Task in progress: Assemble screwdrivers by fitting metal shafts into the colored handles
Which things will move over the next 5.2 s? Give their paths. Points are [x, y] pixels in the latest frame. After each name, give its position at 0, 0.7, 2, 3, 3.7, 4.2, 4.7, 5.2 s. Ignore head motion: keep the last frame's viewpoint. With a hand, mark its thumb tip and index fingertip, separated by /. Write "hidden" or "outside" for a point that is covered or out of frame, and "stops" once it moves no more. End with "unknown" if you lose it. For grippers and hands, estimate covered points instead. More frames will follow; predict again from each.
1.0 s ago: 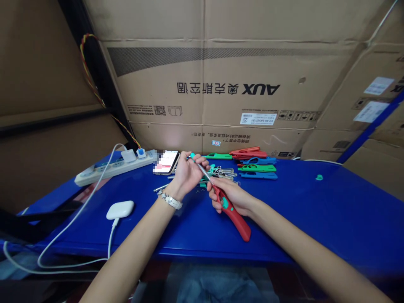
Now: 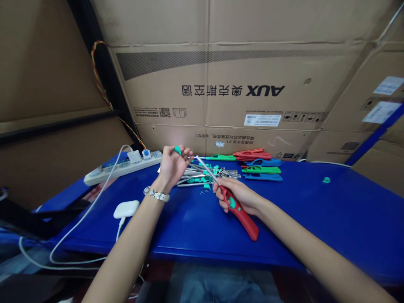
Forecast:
red plastic handle shell half: [241, 215] [241, 207] [224, 183] [222, 183] [218, 176] [218, 173] [224, 183] [223, 199]
long silver metal shaft: [208, 169] [219, 162] [202, 144] [199, 146] [198, 143] [197, 141] [189, 169] [155, 209]
small green plastic collar: [178, 150] [206, 181] hidden hidden hidden hidden hidden hidden
left hand: [179, 145]/[181, 152] [212, 186]/[210, 181] [214, 165]/[212, 163] [213, 168]/[214, 166] [217, 172]/[212, 162] [221, 178]/[220, 164] [211, 192]/[199, 199] [225, 204]/[219, 198]
right hand: [216, 178]/[215, 188] [223, 171]/[221, 179] [217, 182]/[214, 171] [214, 183]/[213, 171] [215, 187]/[214, 179] [216, 187]/[213, 176] [227, 194]/[222, 184] [226, 206]/[220, 192]

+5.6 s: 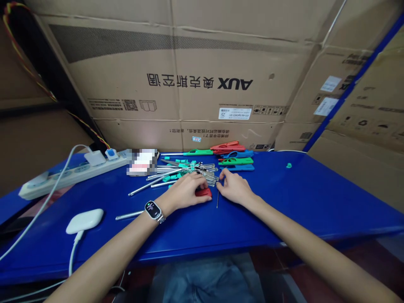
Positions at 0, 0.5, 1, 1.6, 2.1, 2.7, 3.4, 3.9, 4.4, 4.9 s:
red plastic handle shell half: [203, 193] [199, 193] [199, 193] [198, 193] [198, 193] [199, 193] [199, 193] [189, 197] stops
small purple-handled screwdriver: [218, 192] [215, 175] [211, 168] [206, 170] [206, 170] [205, 171] [206, 169] hidden hidden hidden
left hand: [212, 199]/[206, 192] [208, 198]/[203, 190] [207, 197]/[200, 191] [206, 197]/[201, 190] [206, 197]/[200, 192] [206, 197]/[202, 191] [206, 197]/[202, 192] [211, 161]/[213, 163] [212, 161]/[210, 162] [211, 165]/[204, 164]
right hand: [218, 184]/[221, 180] [212, 175]/[211, 157] [207, 174]/[212, 166] [198, 173]/[207, 170] [203, 172]/[209, 173] [199, 173]/[208, 174] [202, 169]/[201, 171] [204, 172]/[201, 176] [199, 172]/[207, 172] [199, 173]/[207, 170]

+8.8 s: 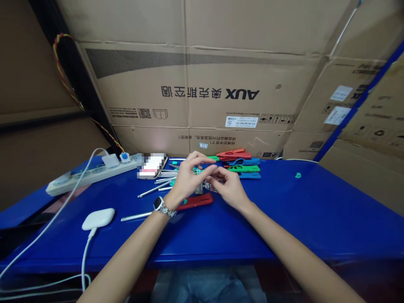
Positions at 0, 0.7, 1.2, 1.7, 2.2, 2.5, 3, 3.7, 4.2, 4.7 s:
red plastic handle shell half: [196, 201] [196, 201] [196, 201] [196, 201] [196, 201] [196, 201] [193, 203] [195, 207] [195, 205] [215, 196]
long silver metal shaft: [136, 216] [136, 216] [136, 216] [136, 216] [136, 216] [136, 216] [131, 216] [139, 207] [139, 207] [193, 266]
small purple-handled screwdriver: hidden hidden hidden [227, 175] [236, 198] hidden hidden hidden hidden hidden
left hand: [214, 165]/[216, 162] [218, 171]/[215, 169] [215, 171]/[214, 167] [210, 196]/[208, 196] [209, 196]/[209, 198] [208, 194]/[208, 197] [206, 192]/[205, 193] [206, 202]/[208, 202] [208, 200]/[209, 199] [207, 173]/[204, 174]
right hand: [206, 177]/[209, 179] [207, 178]/[211, 176] [207, 179]/[212, 179] [223, 177]/[230, 181] [224, 182]/[230, 185] [212, 196]/[211, 191] [207, 209]/[207, 195] [208, 208]/[211, 200] [209, 204]/[211, 196] [223, 170]/[218, 171]

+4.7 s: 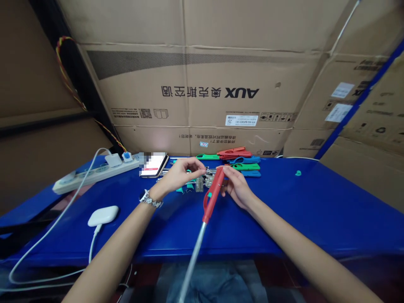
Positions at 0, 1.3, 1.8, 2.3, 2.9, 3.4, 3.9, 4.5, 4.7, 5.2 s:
red plastic handle shell half: [213, 194] [213, 198] [211, 200] [208, 201] [210, 199] [212, 197] [213, 196] [213, 195] [214, 194] [222, 184]
long silver metal shaft: [193, 260] [243, 264] [228, 267] [231, 259] [226, 265] [234, 264] [234, 262] [234, 261] [236, 258] [229, 238]
left hand: [207, 172]/[204, 174] [205, 178]/[202, 175] [207, 174]/[204, 180] [205, 169]/[201, 182] [207, 173]/[205, 179] [206, 174]/[205, 178] [207, 171]/[204, 179] [205, 173]/[202, 179] [200, 172]/[198, 179] [188, 179]/[192, 181]
right hand: [222, 169]/[218, 170] [206, 169]/[205, 178] [207, 169]/[207, 177] [203, 171]/[206, 173] [209, 168]/[211, 171] [209, 168]/[211, 171] [209, 167]/[211, 170] [210, 167]/[212, 170] [212, 165]/[215, 169] [226, 158]/[228, 167]

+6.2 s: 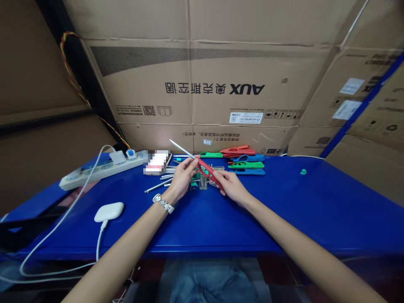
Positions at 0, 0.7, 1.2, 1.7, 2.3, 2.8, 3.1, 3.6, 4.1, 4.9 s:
red plastic handle shell half: [211, 174] [208, 170] [204, 168] [209, 157] [204, 160] [204, 159] [208, 153] [212, 151] [215, 155] [256, 165]
red plastic handle shell half: hidden hidden [199, 170] [206, 171] [191, 183] [197, 169] [198, 171] [196, 169] [200, 159] [237, 157]
long silver metal shaft: [182, 149] [181, 151] [180, 158] hidden hidden hidden hidden hidden hidden hidden
left hand: [200, 160]/[202, 157] [209, 171]/[204, 162] [206, 170]/[207, 165] [203, 167]/[202, 166] [194, 165]/[197, 168] [201, 168]/[198, 169] [199, 171]/[196, 173] [196, 174]/[198, 159] [212, 139]/[206, 146] [237, 156]/[236, 154]
right hand: [212, 172]/[208, 175] [207, 181]/[208, 173] [206, 179]/[205, 172] [211, 164]/[207, 160] [207, 166]/[204, 165] [208, 163]/[203, 162] [210, 159]/[207, 157] [214, 158]/[212, 155] [217, 168]/[216, 152] [257, 169]/[249, 157]

